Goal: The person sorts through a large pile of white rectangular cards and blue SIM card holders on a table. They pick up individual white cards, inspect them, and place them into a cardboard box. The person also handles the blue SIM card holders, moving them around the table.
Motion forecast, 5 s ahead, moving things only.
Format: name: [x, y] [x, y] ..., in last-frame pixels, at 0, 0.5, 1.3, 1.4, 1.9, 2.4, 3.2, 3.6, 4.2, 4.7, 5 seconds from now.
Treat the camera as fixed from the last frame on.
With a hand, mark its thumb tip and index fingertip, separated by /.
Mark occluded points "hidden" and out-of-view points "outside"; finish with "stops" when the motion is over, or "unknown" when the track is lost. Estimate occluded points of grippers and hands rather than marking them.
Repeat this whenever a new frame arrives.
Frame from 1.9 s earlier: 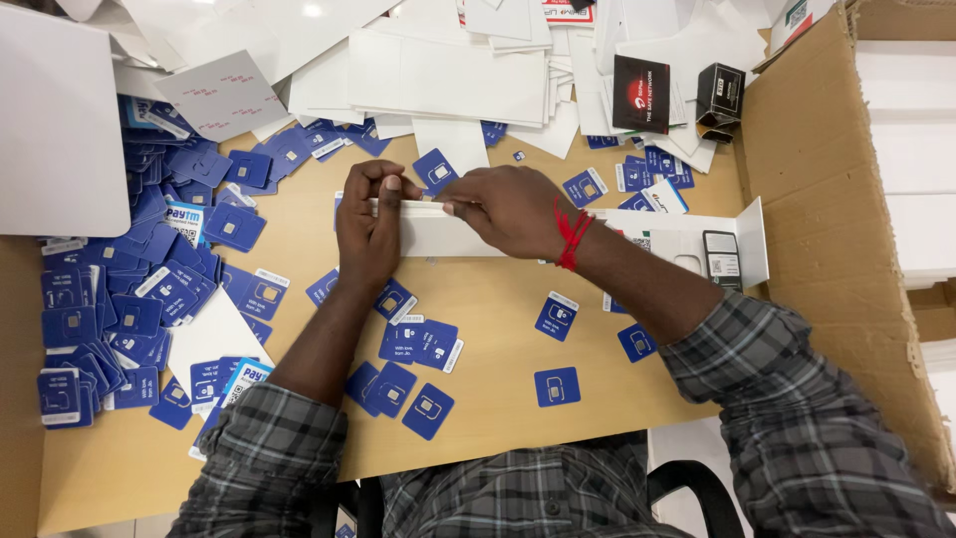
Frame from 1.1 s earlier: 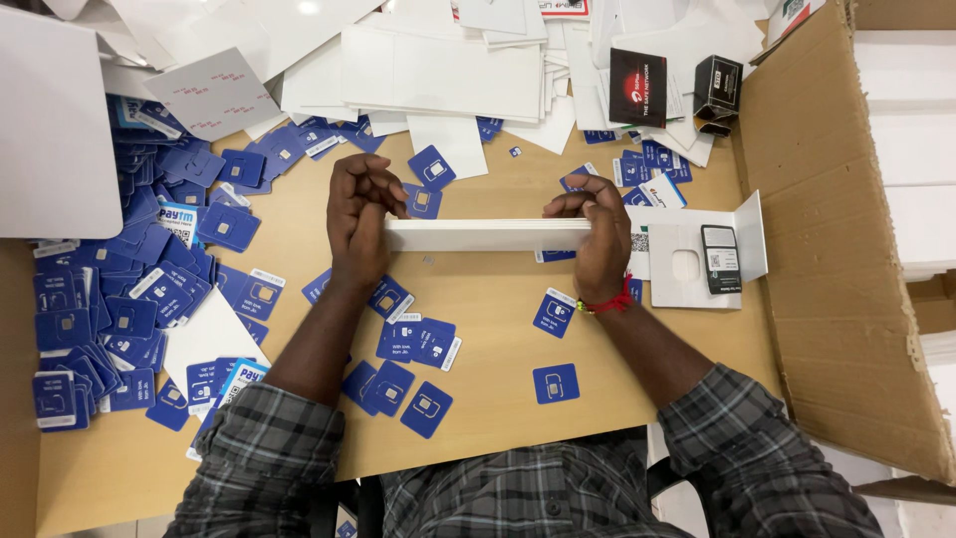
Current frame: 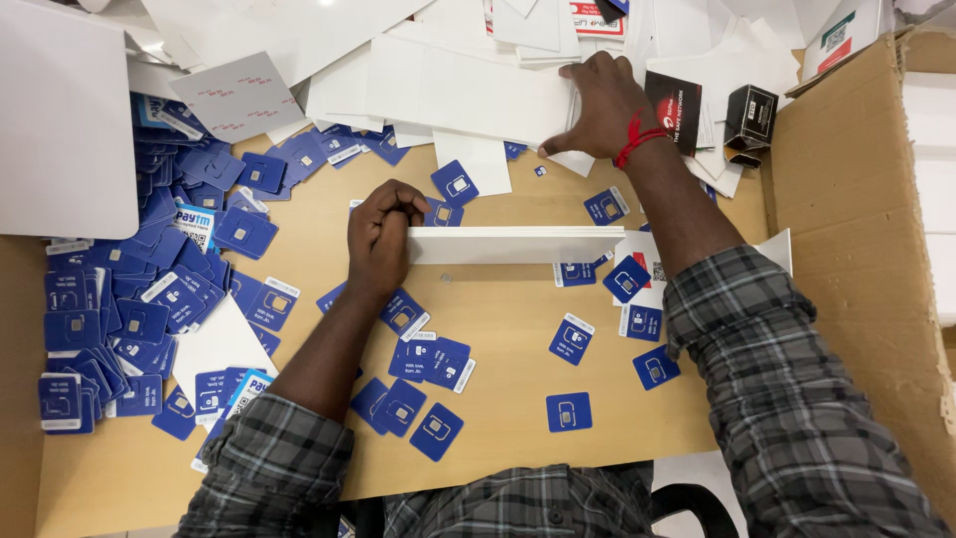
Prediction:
long white card: [471, 90] [470, 96] [489, 198] [498, 209] hidden hidden hidden hidden hidden hidden hidden
left hand: [396, 219]/[423, 212] [396, 218]/[423, 211] [390, 225]/[368, 152] [391, 217]/[396, 174] [397, 183]/[402, 219] [391, 187]/[405, 225] [399, 216]/[416, 190] [392, 197]/[400, 187] [392, 187]/[405, 208] [388, 194]/[401, 190] [383, 193]/[391, 170]
right hand: [544, 160]/[572, 72] [539, 153]/[573, 80] [581, 203]/[581, 190] [589, 203]/[587, 198] [630, 221]/[603, 238] [629, 213]/[604, 238] [620, 221]/[600, 202] [616, 219]/[596, 201] [621, 161]/[607, 162] [539, 177]/[552, 83] [530, 140]/[546, 96]

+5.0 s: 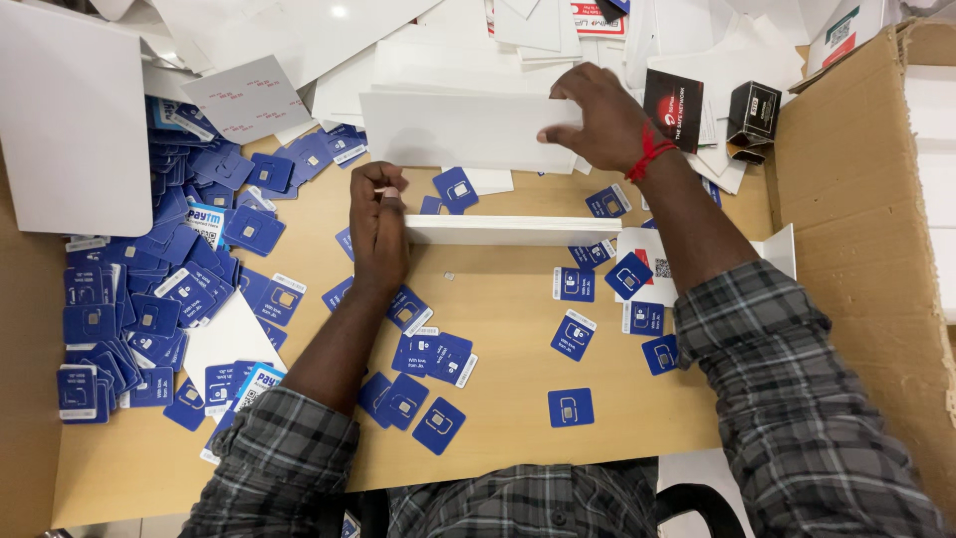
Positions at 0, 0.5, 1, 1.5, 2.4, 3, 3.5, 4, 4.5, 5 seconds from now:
long white card: [471, 131] [506, 202] hidden hidden hidden hidden hidden hidden hidden hidden
long white card: hidden [477, 83] [477, 83] [477, 83] [477, 83] [472, 80] [468, 88] [476, 110] [475, 109] [490, 114]
left hand: [390, 193]/[398, 170] [387, 187]/[377, 151] [385, 181]/[400, 205] [399, 192]/[422, 196] [393, 193]/[408, 155] [388, 201]/[414, 178] [387, 199]/[418, 183] [389, 196]/[418, 183] [387, 198]/[416, 183] [384, 189]/[347, 137]
right hand: [536, 139]/[552, 94] [588, 197]/[574, 187] [629, 193]/[599, 217] [618, 211]/[583, 197] [619, 202]/[603, 162] [530, 110]/[585, 72] [537, 117]/[588, 111] [565, 101]/[577, 84] [577, 96]/[586, 89] [609, 142]/[619, 116]

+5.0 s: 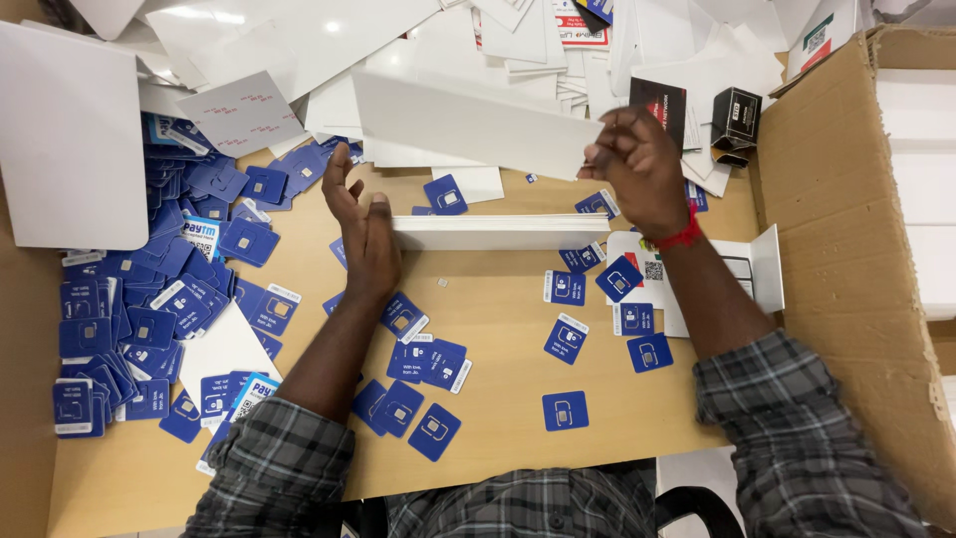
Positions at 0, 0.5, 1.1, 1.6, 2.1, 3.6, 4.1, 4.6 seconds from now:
long white card: [426, 152] [426, 152] [426, 152] [426, 152] [462, 129] [496, 202] hidden hidden
left hand: [377, 198]/[341, 148] [379, 180]/[383, 215] [383, 196]/[412, 189] [383, 198]/[408, 186] [381, 198]/[409, 193] [380, 193]/[405, 197] [379, 191]/[405, 214] [373, 186]/[405, 208]
right hand: [593, 150]/[602, 126] [607, 200]/[592, 202] [548, 238]/[529, 211] [542, 232]/[519, 202] [521, 161]/[534, 105] [604, 168]/[579, 181] [606, 220]/[578, 211] [605, 203]/[577, 201]

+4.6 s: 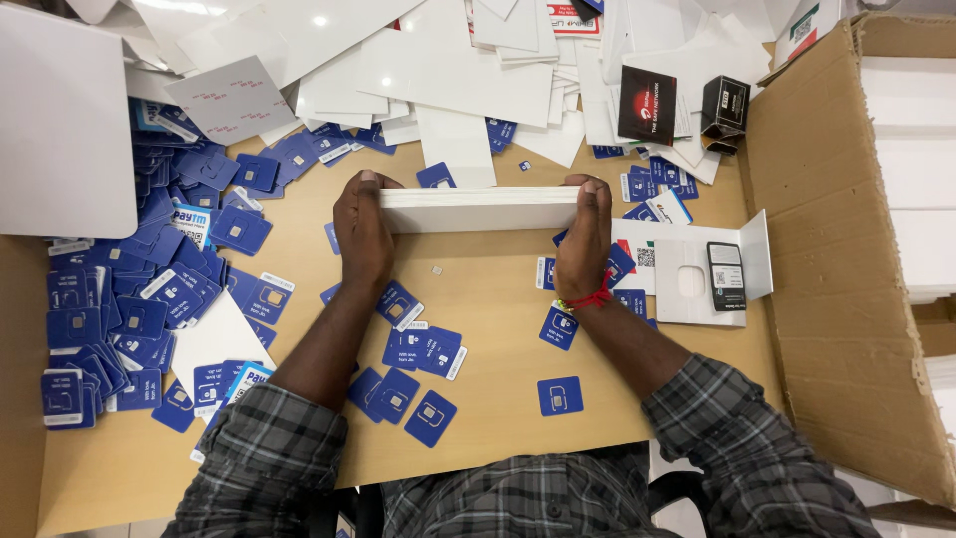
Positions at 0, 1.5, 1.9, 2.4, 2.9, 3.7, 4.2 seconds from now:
thick stack of white cards: [480, 209] [474, 211] [480, 209] [508, 188] [466, 178] [470, 156] [571, 153]
left hand: [366, 173]/[397, 196] [359, 174]/[396, 177] [361, 175]/[395, 184] [380, 176]/[402, 191] [463, 210]/[460, 176] [463, 201]/[447, 166] [527, 211]/[520, 184]
right hand: [594, 187]/[567, 187] [582, 189]/[557, 197] [557, 202]/[560, 191] [578, 188]/[591, 150] [489, 179]/[464, 124] [508, 190]/[504, 151] [563, 218]/[567, 180]

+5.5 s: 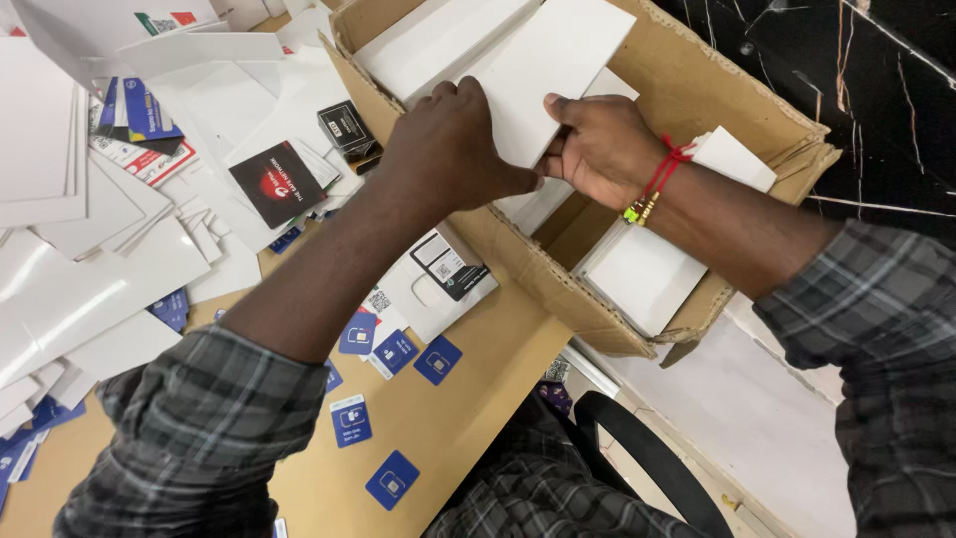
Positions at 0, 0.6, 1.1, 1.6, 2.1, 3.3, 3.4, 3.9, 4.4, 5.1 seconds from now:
thick stack of white cards: [545, 78] [536, 60] [531, 55] [528, 54] [522, 63] [495, 83] [486, 78] [475, 86] stops
thin stack of white cards: [97, 299] [97, 299] [97, 299] [97, 299] [97, 299] [97, 299] [97, 299] [97, 299] [97, 299] [83, 320]
left hand: [530, 188]/[466, 114] [497, 154]/[461, 90] [484, 154]/[461, 106] [472, 143]/[455, 103] [479, 158]/[443, 79] [352, 136]/[355, 114] [284, 211]/[286, 192] [132, 442]/[108, 429] [111, 428]/[77, 420] [109, 420]/[69, 413]
right hand: [550, 95]/[529, 107] [525, 77]/[510, 92] [521, 88]/[521, 114] [516, 87]/[516, 107] [515, 90]/[545, 92] [559, 80]/[546, 23] [548, 80]/[532, 26] [316, 179]/[279, 134] [117, 327]/[85, 299] [98, 362]/[66, 301]

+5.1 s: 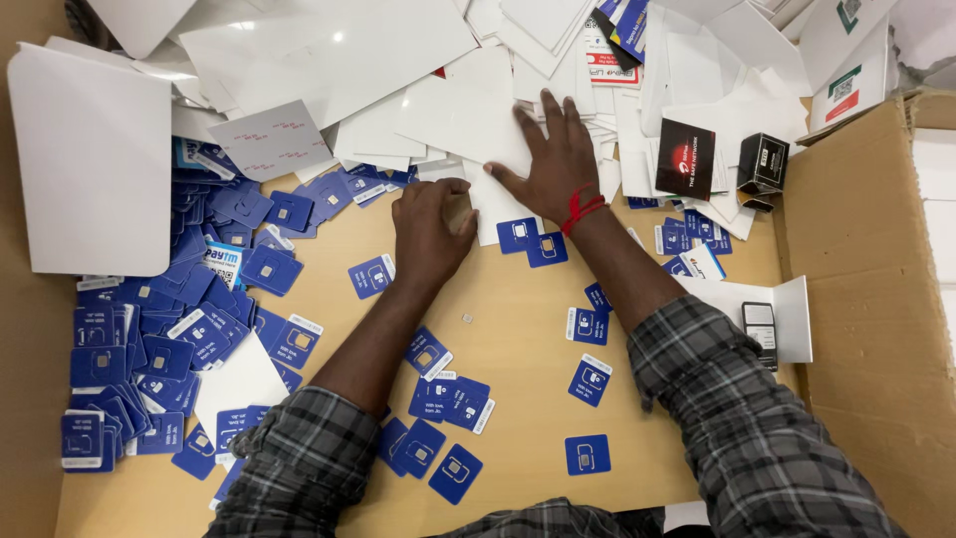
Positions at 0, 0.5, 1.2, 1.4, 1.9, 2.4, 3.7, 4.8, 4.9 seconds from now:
thin stack of white cards: [471, 117] [479, 146] [489, 191] [460, 187] [443, 181] [444, 183] [457, 175] [489, 185] [490, 185]
glossy white cards: [351, 52] [351, 52] [351, 52] [351, 52] [305, 46] [328, 58] [451, 136] hidden hidden
left hand: [476, 216]/[464, 188] [476, 211]/[463, 193] [462, 190]/[410, 154] [431, 189]/[373, 151] [408, 178]/[358, 142] [407, 178]/[358, 141] [438, 178]/[398, 129] [500, 221]/[496, 191] [494, 221]/[481, 178]
right hand: [491, 165]/[521, 106] [482, 201]/[538, 142] [511, 206]/[514, 176] [478, 132]/[489, 111] [413, 102]/[374, 8] [423, 107]/[429, 30] [509, 213]/[511, 209] [531, 227]/[541, 192] [532, 221]/[543, 189]

